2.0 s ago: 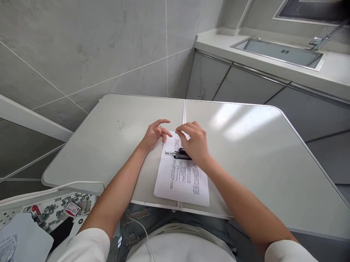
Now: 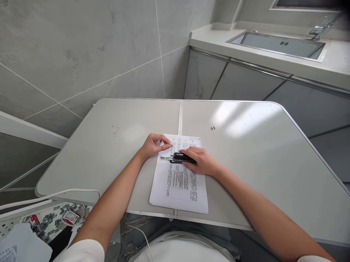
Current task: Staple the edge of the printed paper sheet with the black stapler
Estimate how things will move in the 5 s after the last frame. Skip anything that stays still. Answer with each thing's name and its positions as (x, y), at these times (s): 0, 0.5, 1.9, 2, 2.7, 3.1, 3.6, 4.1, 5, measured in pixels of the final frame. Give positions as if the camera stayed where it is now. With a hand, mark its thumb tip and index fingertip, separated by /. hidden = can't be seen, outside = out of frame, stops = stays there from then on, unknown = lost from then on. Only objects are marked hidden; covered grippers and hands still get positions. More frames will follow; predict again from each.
black stapler with orange button: (185, 158) (188, 150) (188, 151) (188, 152) (188, 151) (189, 152) (196, 148) (197, 150) (196, 154)
left hand: (172, 146)/(171, 146) (174, 148)/(174, 145) (175, 152)/(178, 152) (174, 151)/(178, 152) (173, 151)/(176, 151) (168, 149)/(170, 150) (168, 147)/(174, 150) (170, 149)/(172, 154) (175, 151)/(180, 158)
right hand: (184, 163)/(178, 153) (187, 154)/(185, 148) (187, 154)/(186, 149) (187, 155)/(186, 149) (187, 154)/(186, 149) (187, 155)/(186, 149) (193, 152)/(193, 145) (193, 154)/(193, 147) (191, 157)/(190, 150)

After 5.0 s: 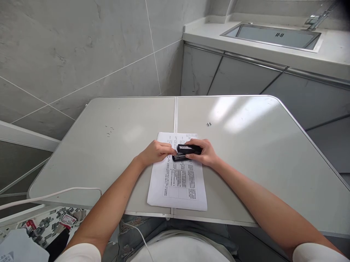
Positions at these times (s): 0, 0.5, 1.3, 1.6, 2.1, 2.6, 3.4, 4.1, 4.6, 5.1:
black stapler with orange button: (188, 151) (188, 150) (188, 151) (188, 151) (187, 152) (187, 151) (208, 138) (205, 139) stops
printed paper sheet: (178, 170) (178, 170) (178, 170) (178, 170) (178, 170) (178, 170) (173, 174) (165, 182) stops
left hand: (169, 149)/(175, 157) (171, 150)/(175, 155) (173, 150)/(177, 155) (172, 150)/(176, 155) (173, 150)/(174, 156) (172, 149)/(174, 155) (177, 149)/(179, 144) (185, 161)/(194, 147) stops
right hand: (185, 155)/(184, 148) (186, 154)/(185, 147) (185, 155)/(185, 148) (185, 155)/(185, 147) (185, 155)/(184, 148) (185, 155)/(184, 148) (204, 141)/(203, 135) (198, 141)/(193, 134) (197, 142)/(191, 135) (197, 142)/(190, 136)

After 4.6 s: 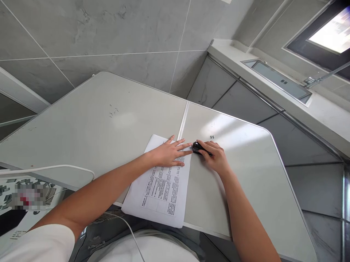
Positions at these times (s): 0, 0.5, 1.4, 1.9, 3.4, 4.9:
black stapler with orange button: (202, 149) (201, 149) (198, 145) (185, 147) (205, 172) (140, 159)
printed paper sheet: (161, 180) (161, 180) (161, 180) (161, 180) (161, 180) (135, 170)
left hand: (184, 166)/(196, 153) (184, 165)/(196, 154) (182, 162)/(193, 152) (163, 121)/(163, 131) (143, 117)/(139, 109) (137, 115)/(138, 111)
right hand: (201, 149)/(196, 141) (200, 149)/(195, 142) (199, 148)/(195, 139) (188, 152)/(190, 150) (234, 152)/(235, 159) (138, 169)/(137, 155)

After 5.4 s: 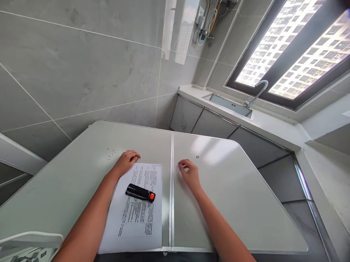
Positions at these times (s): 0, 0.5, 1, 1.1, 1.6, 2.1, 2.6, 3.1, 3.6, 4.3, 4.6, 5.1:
black stapler with orange button: (140, 193) (140, 193) (140, 193) (140, 193) (140, 193) (140, 193) (140, 193) (140, 193) (140, 193) (140, 193) (173, 186) (173, 179)
printed paper sheet: (137, 205) (137, 205) (137, 205) (137, 205) (137, 205) (137, 205) (137, 206) (138, 205) (155, 201) (173, 198) stops
small staple strips: (197, 156) (171, 153) (145, 149) (148, 150) (148, 154) stops
left hand: (136, 157)/(140, 159) (136, 157)/(140, 160) (142, 163)/(143, 163) (143, 164)/(143, 163) (145, 165)/(143, 166) (149, 168)/(151, 165) (150, 169)/(153, 165) (149, 165)/(151, 160) (147, 162)/(149, 160) (160, 180)/(162, 177) (159, 189)/(163, 179) (160, 182)/(162, 179)
right hand: (180, 166)/(177, 164) (186, 155)/(183, 153) (146, 152)/(143, 150) (149, 150)/(147, 148) (181, 166)/(179, 168) (156, 170)/(156, 169) (158, 171)/(159, 163) (162, 187)/(159, 181) (177, 188)/(172, 187) (188, 180)/(187, 180) (176, 187)/(173, 183) (182, 177)/(179, 173)

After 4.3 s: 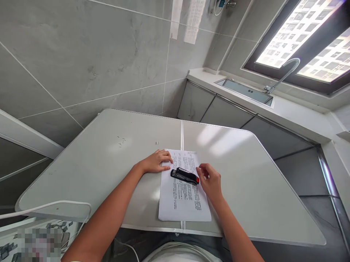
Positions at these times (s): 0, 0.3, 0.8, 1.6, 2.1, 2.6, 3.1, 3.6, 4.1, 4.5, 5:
black stapler with orange button: (185, 176) (183, 174) (183, 168) (184, 168) (184, 168) (184, 168) (184, 168) (184, 168) (184, 168) (183, 168) (189, 164)
left hand: (170, 168)/(172, 165) (169, 176)/(172, 167) (170, 169)/(172, 167) (170, 170)/(172, 167) (170, 169)/(172, 167) (170, 169)/(172, 167) (171, 170)/(171, 167) (169, 169)/(171, 167) (169, 169)/(171, 167) (168, 168)/(171, 167) (169, 156)/(174, 153)
right hand: (199, 169)/(198, 169) (186, 175)/(183, 172) (193, 166)/(189, 162) (196, 168)/(190, 165) (196, 168)/(191, 165) (197, 169)/(193, 165) (196, 168)/(194, 166) (195, 168)/(193, 166) (195, 168)/(193, 166) (190, 170)/(188, 162) (192, 167)/(188, 159)

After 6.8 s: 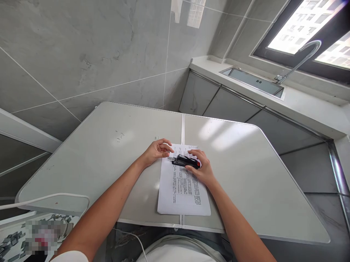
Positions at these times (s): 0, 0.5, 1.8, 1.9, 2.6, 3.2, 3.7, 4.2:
left hand: (171, 155)/(170, 147) (170, 165)/(172, 155) (162, 144)/(167, 145) (163, 145)/(168, 146) (164, 145)/(170, 147) (170, 149)/(172, 148) (174, 156)/(174, 156) (174, 157)/(176, 156)
right hand: (185, 164)/(188, 154) (172, 160)/(165, 160) (209, 145)/(206, 148) (205, 152)/(200, 153) (190, 167)/(187, 162) (188, 163)/(187, 160) stops

